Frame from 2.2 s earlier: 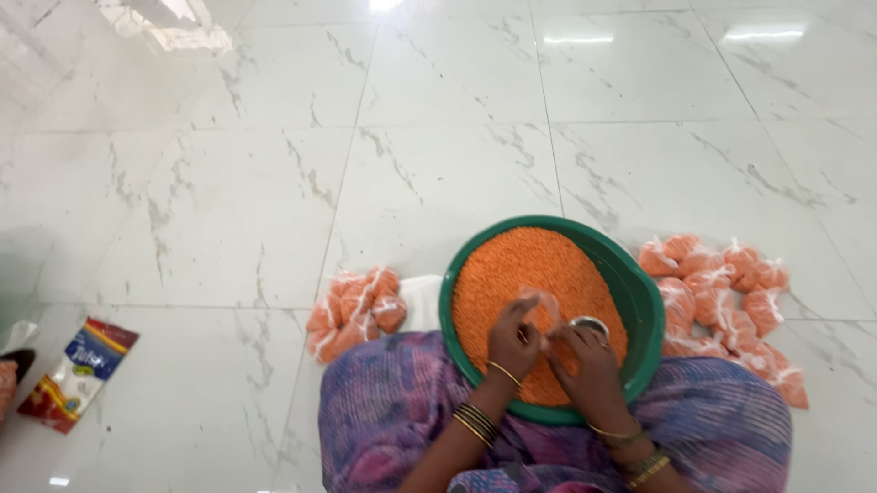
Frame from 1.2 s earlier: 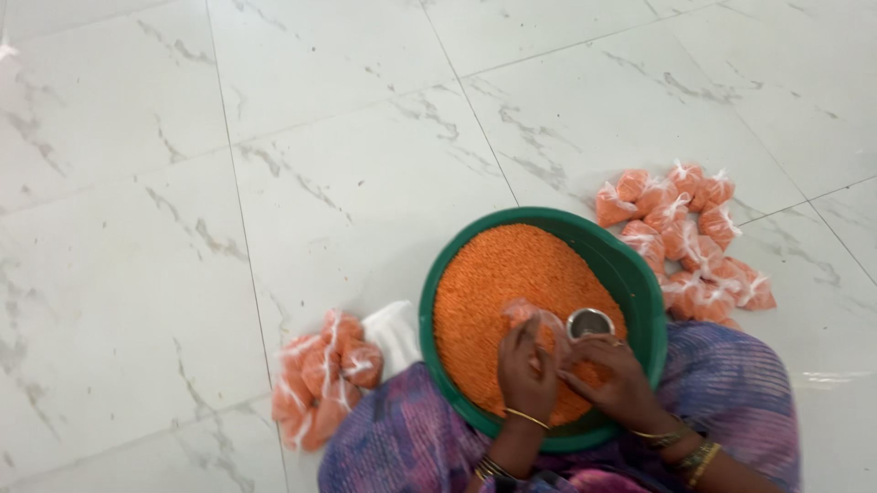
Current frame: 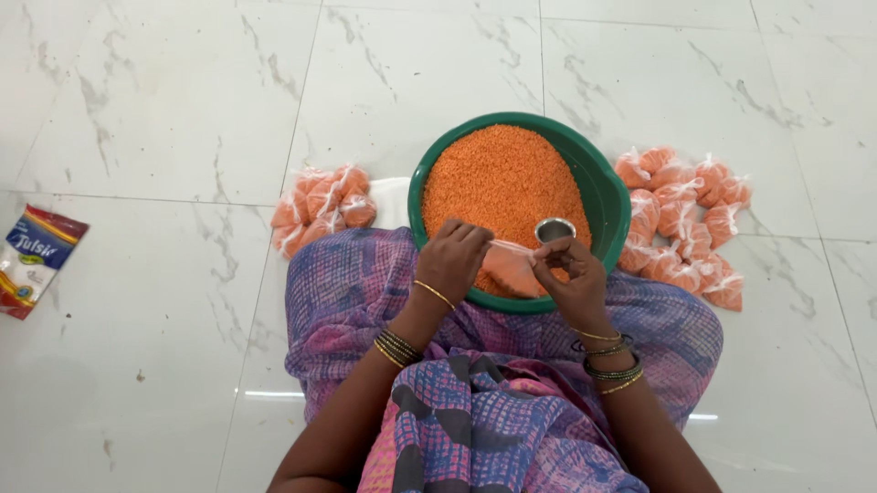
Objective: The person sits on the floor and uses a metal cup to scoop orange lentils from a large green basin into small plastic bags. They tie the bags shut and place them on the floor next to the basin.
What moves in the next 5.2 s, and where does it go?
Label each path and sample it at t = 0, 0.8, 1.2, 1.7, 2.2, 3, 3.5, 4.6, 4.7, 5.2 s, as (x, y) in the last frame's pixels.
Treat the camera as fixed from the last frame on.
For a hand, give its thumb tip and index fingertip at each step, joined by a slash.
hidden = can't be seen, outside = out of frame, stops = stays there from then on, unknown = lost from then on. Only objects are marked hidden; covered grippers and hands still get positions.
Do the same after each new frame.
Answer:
small plastic bag of lentils: (511, 267) (506, 258) (508, 258) (510, 268) (488, 281) (510, 281) (512, 273) (516, 274) (513, 272) (509, 271)
left hand: (487, 248)/(488, 240) (483, 250)/(478, 244) (480, 254)/(481, 245) (483, 265)/(480, 256) (459, 297)/(449, 302) (505, 281)/(502, 274) (505, 258)/(495, 250) (505, 255)/(500, 249) (501, 253)/(495, 250) (494, 250)/(501, 254)
right hand: (534, 260)/(540, 254) (530, 253)/(527, 245) (538, 252)/(538, 243) (537, 262)/(537, 255) (516, 287)/(529, 289) (508, 253)/(511, 251) (511, 248)/(513, 249) (512, 252)/(511, 250) (515, 249)/(510, 248) (515, 252)/(520, 243)

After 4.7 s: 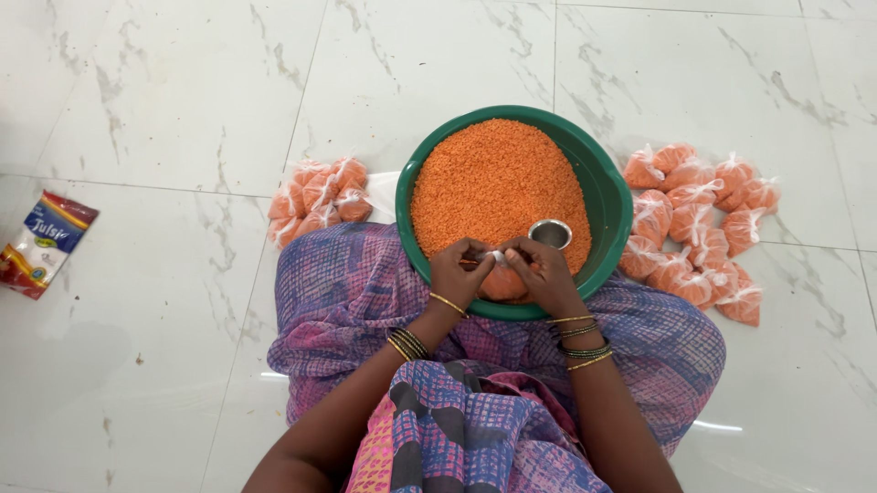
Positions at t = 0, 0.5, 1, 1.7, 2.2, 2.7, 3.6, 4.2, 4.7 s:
small plastic bag of lentils: (502, 278) (498, 277) (496, 273) (503, 255) (499, 250) (501, 229) (247, 236) (250, 246) (250, 246)
left hand: (492, 257)/(487, 253) (489, 252)/(497, 256) (487, 255)/(495, 252) (489, 249)/(486, 249) (500, 243)/(489, 234) (479, 221)/(474, 222) (252, 230)/(237, 231) (379, 205)/(353, 216) (387, 210)/(356, 216)
right hand: (505, 253)/(501, 252) (504, 257)/(511, 248) (503, 257)/(510, 246) (529, 229)/(537, 233) (532, 235)/(536, 229) (523, 234)/(512, 229) (500, 234)/(499, 234) (500, 234)/(500, 234) (507, 242)/(506, 241)

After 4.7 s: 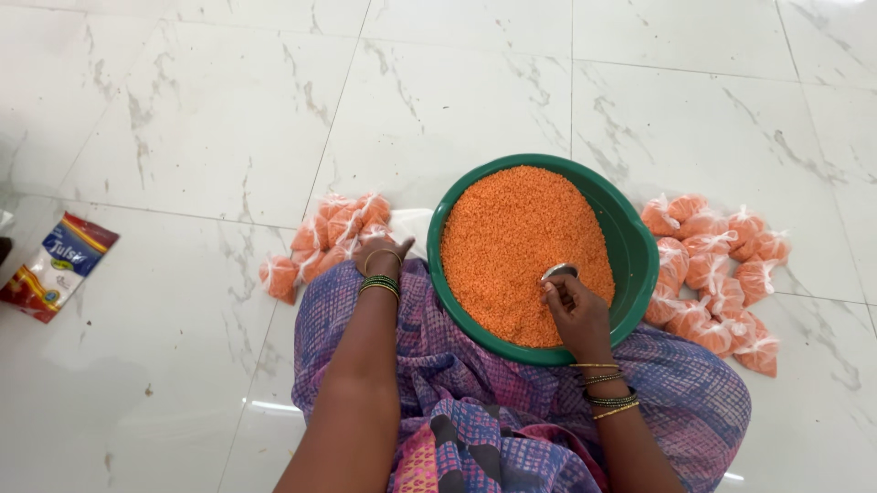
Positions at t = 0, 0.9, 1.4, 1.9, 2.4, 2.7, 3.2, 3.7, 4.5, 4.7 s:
small clear plastic bag: hidden (492, 260) (504, 273) (532, 266) (530, 277) (538, 277) (545, 273) (551, 271) stops
left hand: (410, 243)/(377, 247) (455, 230)/(468, 230) (469, 251)/(488, 245) (464, 245)/(474, 231) (506, 263)/(503, 251) (516, 263)/(512, 250) (499, 253)/(503, 253) (513, 256)/(509, 252) (525, 267)/(525, 270) (531, 275)/(532, 279)
right hand: (548, 286)/(545, 285) (574, 292)/(546, 284) (521, 331)/(547, 281) (589, 274)/(582, 270) (583, 273)/(585, 255) (599, 269)/(592, 261) (598, 269)/(594, 264) (608, 277)/(636, 268) (553, 284)/(555, 280) (537, 295)/(545, 288)

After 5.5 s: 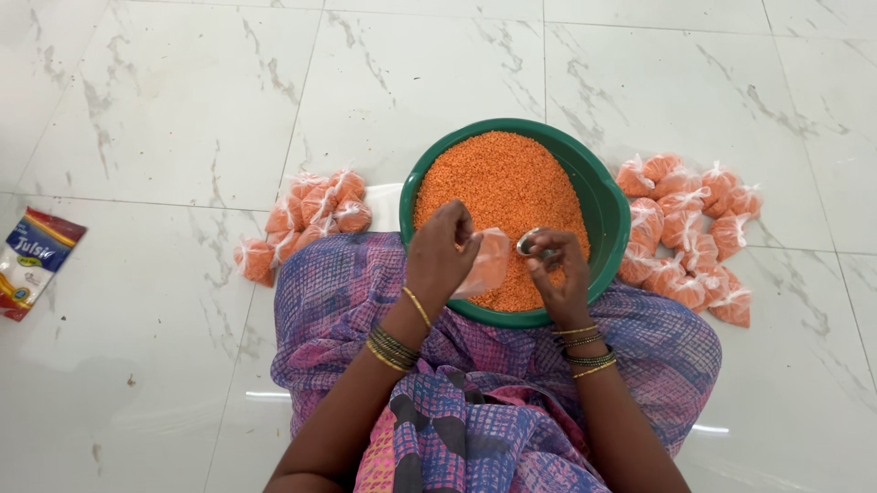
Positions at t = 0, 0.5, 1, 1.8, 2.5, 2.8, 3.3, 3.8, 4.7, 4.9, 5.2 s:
small clear plastic bag: (485, 263) (505, 266) (503, 266) (499, 255) (496, 251) stops
small steel cup: (536, 245) (536, 245) (536, 245) (546, 207) (539, 217) (525, 224) (509, 232) (513, 232) (544, 217) stops
left hand: (482, 235)/(464, 229) (504, 255)/(490, 251) (482, 264)/(492, 246) (479, 262)/(484, 241) (490, 256)/(480, 235) (489, 254)/(480, 233) (483, 254)/(481, 229) (479, 254)/(481, 229) stops
right hand: (530, 258)/(540, 241) (514, 263)/(519, 241) (510, 269)/(512, 247) (547, 226)/(545, 200) (533, 241)/(550, 206) (526, 250)/(539, 206) (522, 253)/(520, 213) (516, 248)/(496, 222) (515, 250)/(523, 245) (511, 255)/(521, 258) (514, 241)/(522, 236)

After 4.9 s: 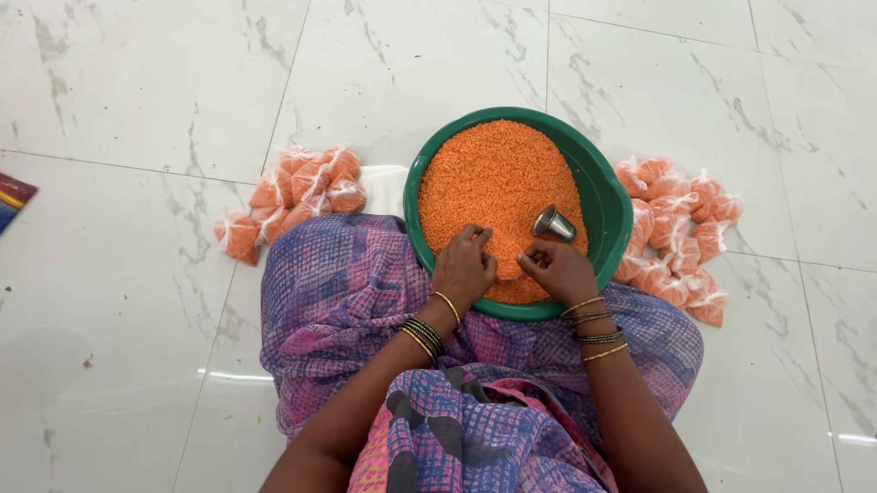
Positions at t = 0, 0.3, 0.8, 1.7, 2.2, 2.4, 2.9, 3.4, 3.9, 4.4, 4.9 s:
small clear plastic bag: (506, 255) (509, 249) (508, 251) (506, 250) (502, 253) (507, 252) (503, 252) (508, 244) (520, 243) (497, 261) (503, 275)
small steel cup: (555, 223) (555, 223) (554, 222) (548, 222) (527, 232) (548, 229) stops
left hand: (487, 255)/(489, 229) (486, 254)/(491, 224) (484, 250)/(491, 222) (481, 250)/(489, 221) (480, 250)/(489, 222) (480, 250)/(488, 222) (483, 248)/(490, 222) (493, 244)/(493, 201) (504, 261)/(519, 225) (482, 259)/(473, 239) (496, 249)/(486, 235)
right hand: (518, 259)/(526, 262) (528, 246)/(534, 241) (547, 239)/(563, 214) (542, 240)/(555, 203) (531, 247)/(525, 217) (539, 246)/(577, 204) (521, 258)/(523, 249) (532, 257)/(540, 238) (529, 261)/(547, 233) (521, 264)/(526, 264) (535, 258)/(536, 262)

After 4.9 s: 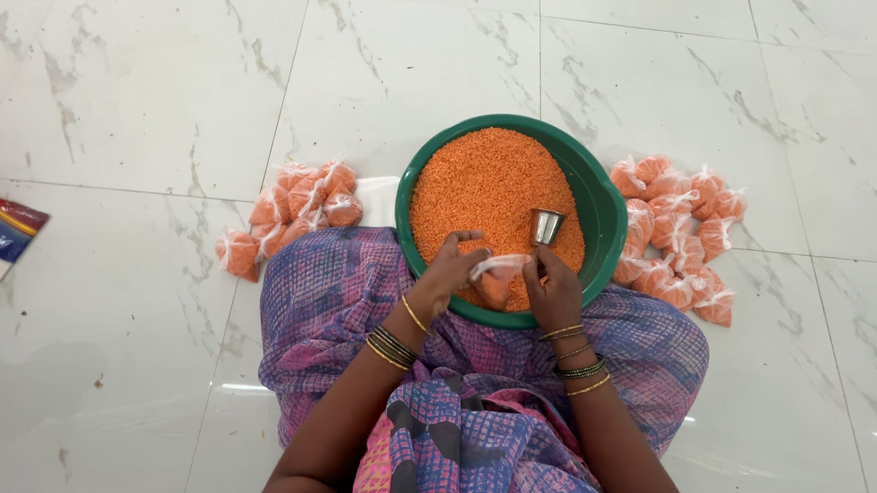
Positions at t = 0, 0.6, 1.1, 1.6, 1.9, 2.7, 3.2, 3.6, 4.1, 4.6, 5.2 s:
small clear plastic bag: (497, 277) (516, 292) (514, 290) (515, 288) (507, 289) (509, 290) (510, 287) (515, 288) (520, 292) (525, 288) (521, 280)
left hand: (488, 251)/(480, 238) (531, 292)/(517, 238) (511, 279)/(484, 255) (511, 277)/(492, 256) (508, 278)/(481, 259) (508, 276)/(486, 252) (507, 274)/(489, 249) (512, 274)/(494, 255) (519, 271)/(507, 259) (519, 269)/(513, 264) (506, 265)/(512, 275)
right hand: (526, 259)/(530, 263) (522, 269)/(522, 269) (517, 266)/(521, 265) (515, 273)/(515, 267) (504, 272)/(509, 270) (512, 276)/(515, 269) (517, 273)/(519, 268) (522, 271)/(524, 264) (527, 266)/(528, 263) (528, 280)/(531, 254) (529, 278)/(537, 258)

